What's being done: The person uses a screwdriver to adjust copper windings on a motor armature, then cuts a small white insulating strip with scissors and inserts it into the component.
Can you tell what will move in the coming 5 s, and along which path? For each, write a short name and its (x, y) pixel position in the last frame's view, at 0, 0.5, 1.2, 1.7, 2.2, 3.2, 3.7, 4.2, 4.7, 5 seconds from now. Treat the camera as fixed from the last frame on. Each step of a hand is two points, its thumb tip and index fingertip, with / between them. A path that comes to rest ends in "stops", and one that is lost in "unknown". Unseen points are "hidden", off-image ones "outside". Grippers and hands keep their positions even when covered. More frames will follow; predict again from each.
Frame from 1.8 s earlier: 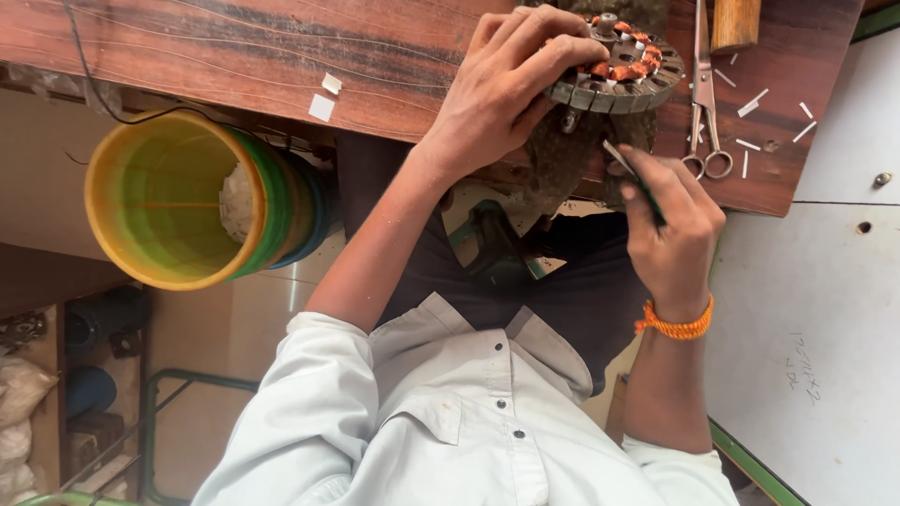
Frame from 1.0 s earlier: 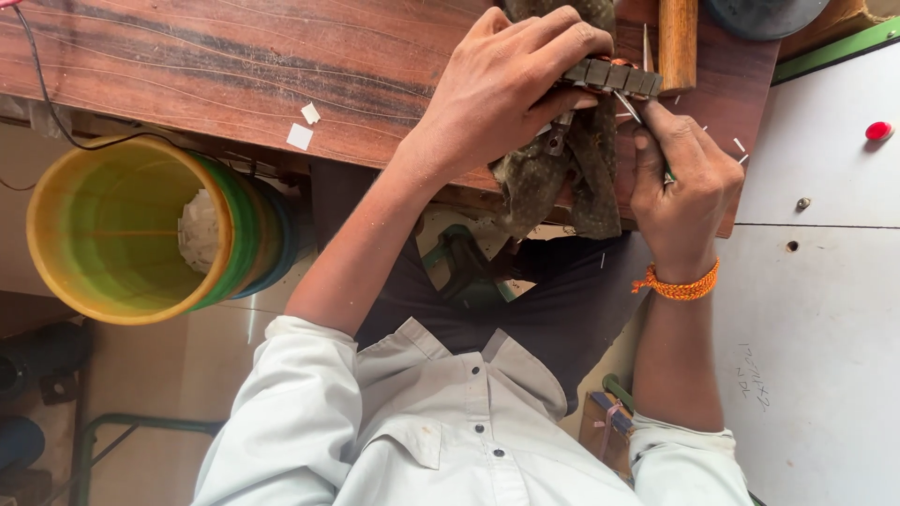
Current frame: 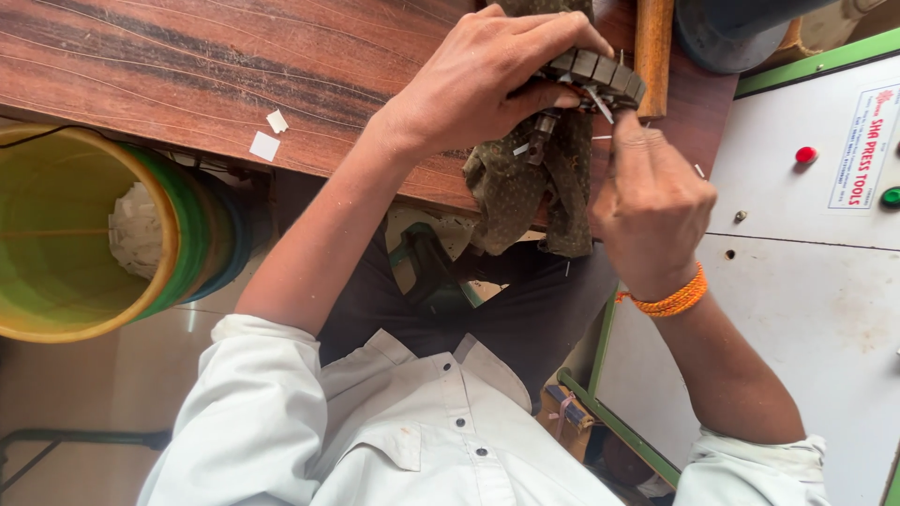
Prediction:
round motor armature with copper windings: (571, 73) (562, 91) (569, 79) (566, 109) (567, 137) (557, 139) (549, 136) stops
green-handled screwdriver: (622, 134) (617, 192) (718, 274) (665, 178) (653, 216) (602, 250) (677, 216) (666, 215) (652, 185) (633, 219)
left hand: (572, 103)/(595, 49) (571, 107)/(589, 63) (575, 95)/(595, 51) (582, 127)/(605, 82) (575, 154)/(605, 112) (536, 173)/(572, 137) (533, 182)/(559, 137) (529, 190)/(569, 134) (514, 185)/(561, 138) (533, 191)/(567, 138)
right hand: (633, 146)/(631, 103) (608, 185)/(615, 160) (716, 280)/(718, 254) (657, 182)/(678, 167) (623, 225)/(710, 180) (562, 226)/(592, 225) (651, 219)/(683, 194) (624, 214)/(654, 183) (605, 186)/(634, 153) (594, 211)/(622, 191)

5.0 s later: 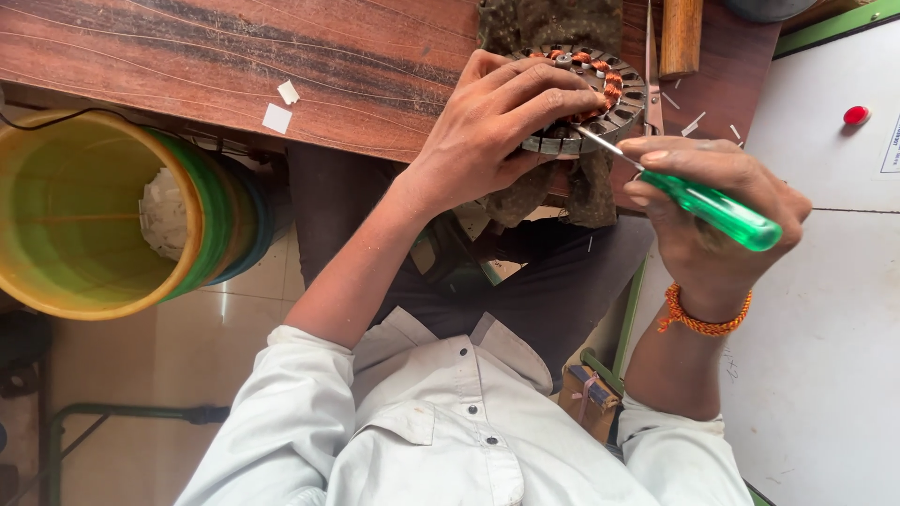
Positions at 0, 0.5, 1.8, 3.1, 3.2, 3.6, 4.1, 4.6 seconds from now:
round motor armature with copper windings: (574, 100) (576, 98) (550, 98) (558, 103) (558, 105) (565, 102) (547, 102) (545, 100)
green-handled screwdriver: (672, 184) (658, 183) (753, 186) (674, 158) (688, 143) (652, 175) (744, 178) (802, 210)
left hand: (559, 162)/(598, 99) (559, 155)/(606, 97) (547, 141)/(545, 96) (540, 150)/(581, 111) (530, 146)/(579, 109) (551, 151)/(585, 99) (564, 143)/(576, 100) (538, 138)/(555, 99)
right hand: (628, 177)/(660, 154) (609, 166)/(637, 148) (762, 185)/(749, 169) (646, 154)/(672, 123) (654, 142)/(679, 110) (602, 161)/(641, 131) (732, 178)/(745, 149) (809, 210)/(798, 190)

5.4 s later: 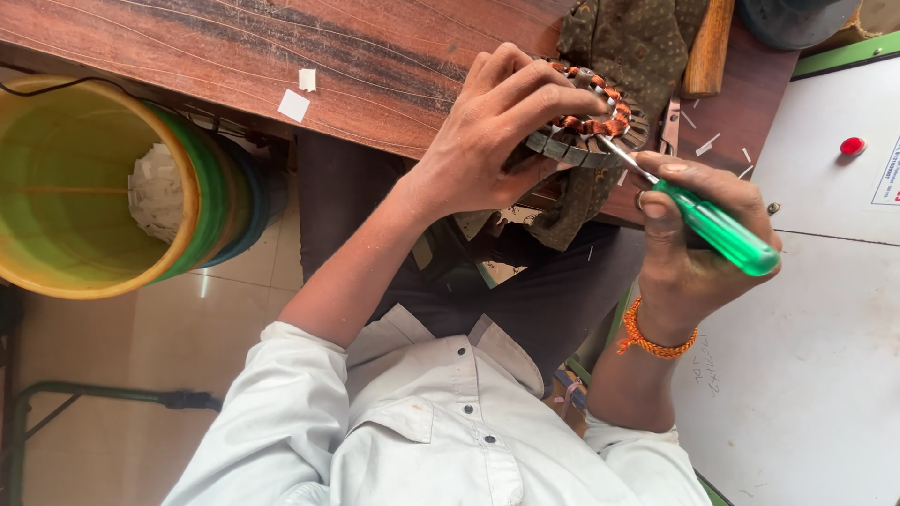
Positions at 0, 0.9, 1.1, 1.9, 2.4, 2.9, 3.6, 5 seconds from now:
green-handled screwdriver: (683, 201) (695, 193) (726, 202) (708, 148) (669, 189) (688, 195) (707, 203) (705, 144)
left hand: (558, 162)/(595, 109) (553, 182)/(579, 113) (562, 164)/(580, 109) (552, 164)/(599, 114) (548, 163)/(601, 118) (550, 161)/(603, 112) (509, 151)/(552, 110) (510, 158)/(581, 109)
right hand: (650, 191)/(679, 168) (684, 180)/(700, 164) (710, 205)/(735, 180) (669, 146)/(702, 101) (627, 172)/(658, 135) (663, 189)/(678, 163) (708, 212)/(707, 179) (683, 140)/(689, 118)

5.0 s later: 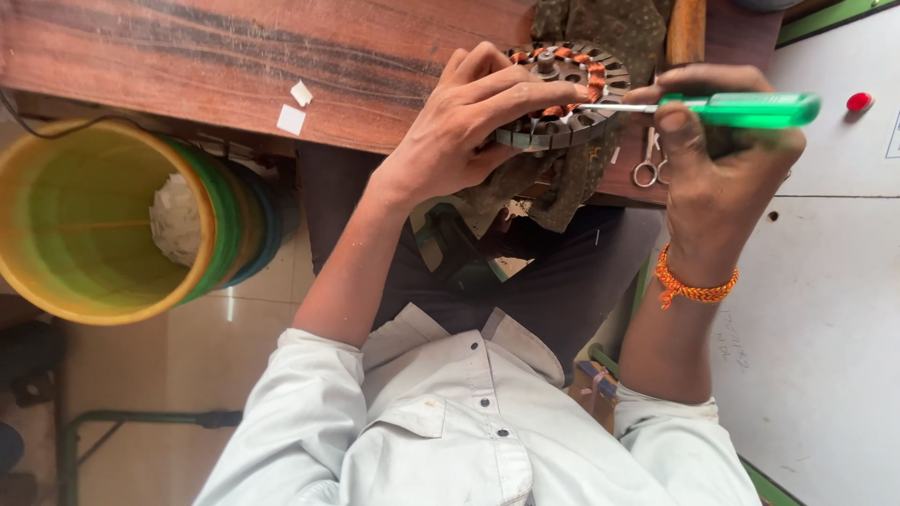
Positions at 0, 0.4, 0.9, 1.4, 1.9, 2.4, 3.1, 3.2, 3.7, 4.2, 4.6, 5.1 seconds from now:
round motor armature with copper windings: (555, 94) (556, 94) (550, 100) (542, 101) (545, 99) (548, 99) (547, 98) (550, 98) (544, 97) (542, 99) stops
green-handled screwdriver: (692, 110) (716, 133) (695, 132) (699, 104) (654, 161) (705, 140) (760, 170) (759, 172) (712, 146) (681, 114) (693, 145) (646, 137)
left hand: (506, 148)/(567, 91) (532, 174)/(560, 91) (533, 150)/(559, 57) (511, 152)/(564, 97) (525, 154)/(566, 96) (511, 142)/(551, 100) (535, 138)/(557, 101) (538, 139)/(562, 104) (531, 141)/(549, 101) (527, 142)/(571, 97) (532, 161)/(538, 101) (521, 148)/(565, 96)
right hand: (668, 107)/(674, 87) (712, 136)/(711, 110) (683, 137)/(684, 108) (679, 105)/(681, 65) (616, 155)/(641, 116) (698, 130)/(688, 104) (773, 173)/(748, 154) (777, 174)/(748, 158) (707, 149)/(696, 121) (654, 117)/(664, 82) (681, 143)/(687, 112) (597, 128)/(616, 98)

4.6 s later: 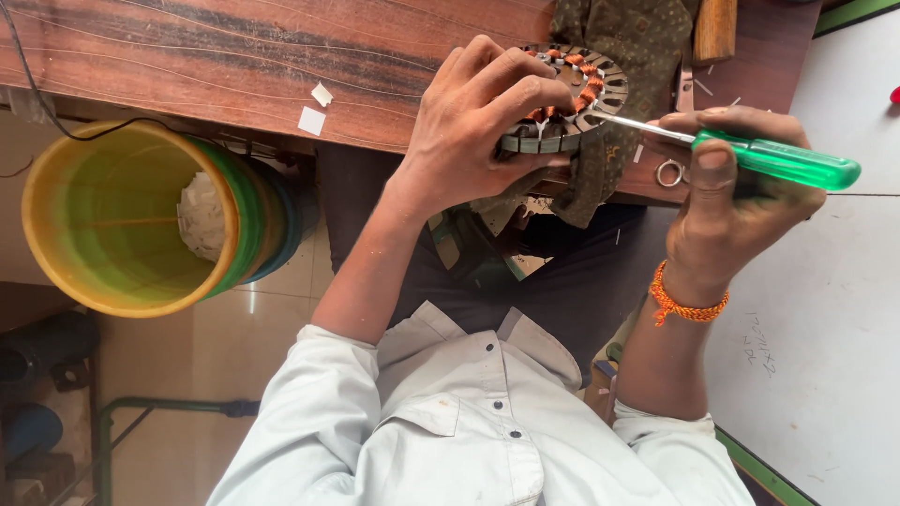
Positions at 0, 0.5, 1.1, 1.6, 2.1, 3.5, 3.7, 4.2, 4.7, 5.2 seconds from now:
round motor armature with copper windings: (555, 97) (558, 98) (543, 98) (541, 100) (552, 100) (545, 97) (544, 97) (549, 96) (550, 96) (534, 91)
green-handled screwdriver: (723, 146) (673, 138) (674, 133) (718, 139) (681, 164) (706, 145) (693, 143) (671, 129) (703, 96) (706, 122)
left hand: (553, 160)/(561, 100) (542, 147)/(588, 95) (518, 144)/(566, 91) (544, 142)/(560, 94) (532, 147)/(560, 93) (551, 148)/(566, 80) (545, 143)/(552, 102) (542, 142)/(553, 103) (542, 158)/(572, 89) (504, 145)/(545, 92)
right hand: (711, 144)/(717, 112) (622, 129)/(643, 98) (661, 137)/(670, 108) (729, 139)/(707, 127) (664, 161)/(674, 135) (695, 149)/(700, 114) (680, 152)/(688, 117) (640, 126)/(652, 91) (669, 101)/(682, 69) (701, 125)/(694, 97)

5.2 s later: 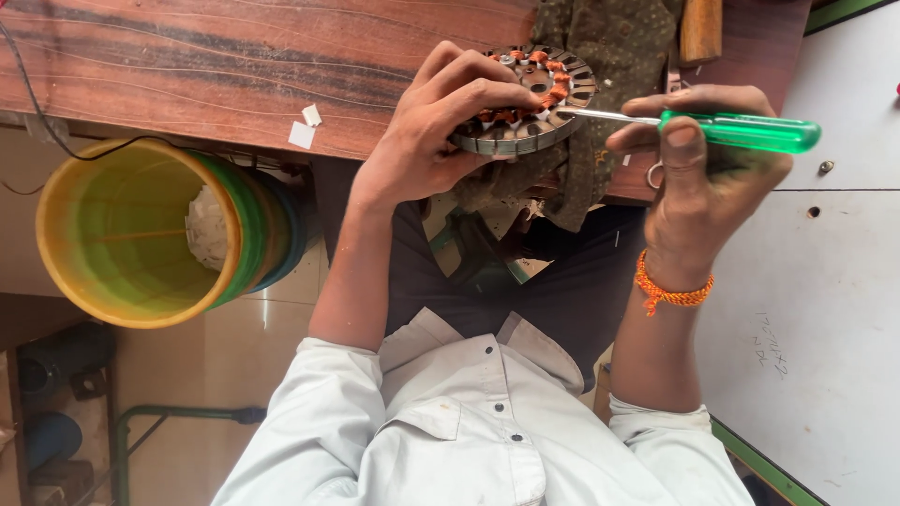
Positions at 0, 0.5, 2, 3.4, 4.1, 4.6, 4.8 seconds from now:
round motor armature with copper windings: (520, 98) (520, 100) (556, 99) (511, 98) (557, 161) stops
green-handled screwdriver: (686, 125) (674, 83) (690, 116) (615, 176) (589, 250) (610, 253) (615, 251)
left hand: (495, 152)/(529, 100) (488, 151)/(538, 110) (546, 140)/(575, 90) (540, 116)/(509, 32) (540, 192)/(578, 167) (553, 188)/(579, 158) (552, 194)/(584, 159)
right hand: (679, 129)/(676, 100) (652, 90)/(652, 49) (702, 137)/(665, 95) (587, 163)/(604, 113) (592, 247)/(620, 198) (594, 250)/(621, 214) (600, 240)/(624, 213)

